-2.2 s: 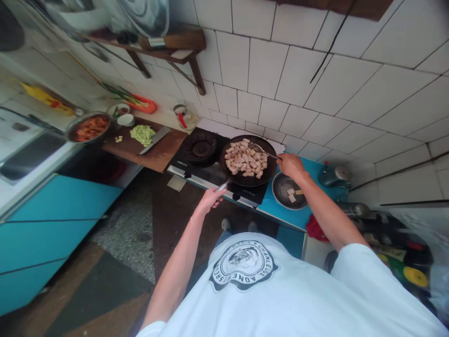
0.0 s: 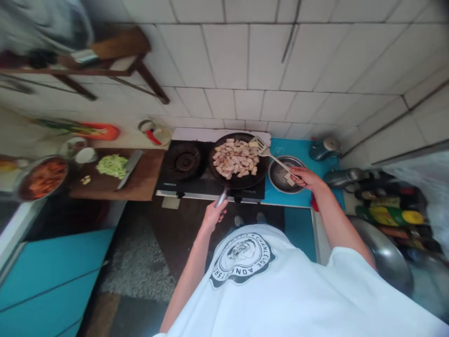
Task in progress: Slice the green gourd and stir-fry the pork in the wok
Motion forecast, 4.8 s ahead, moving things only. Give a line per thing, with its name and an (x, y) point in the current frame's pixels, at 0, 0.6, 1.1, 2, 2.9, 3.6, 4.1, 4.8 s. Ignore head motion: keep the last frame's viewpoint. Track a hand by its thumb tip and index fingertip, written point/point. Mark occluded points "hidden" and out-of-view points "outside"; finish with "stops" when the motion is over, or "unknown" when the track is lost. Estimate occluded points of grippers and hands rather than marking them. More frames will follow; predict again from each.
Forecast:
metal slotted spatula: (276, 159) (311, 169) (258, 171) (259, 151) hidden (256, 161) (255, 171) (259, 149)
right hand: (289, 171)/(286, 171) (328, 188)/(326, 181) (275, 173)/(272, 170) (266, 146)/(270, 146) unknown

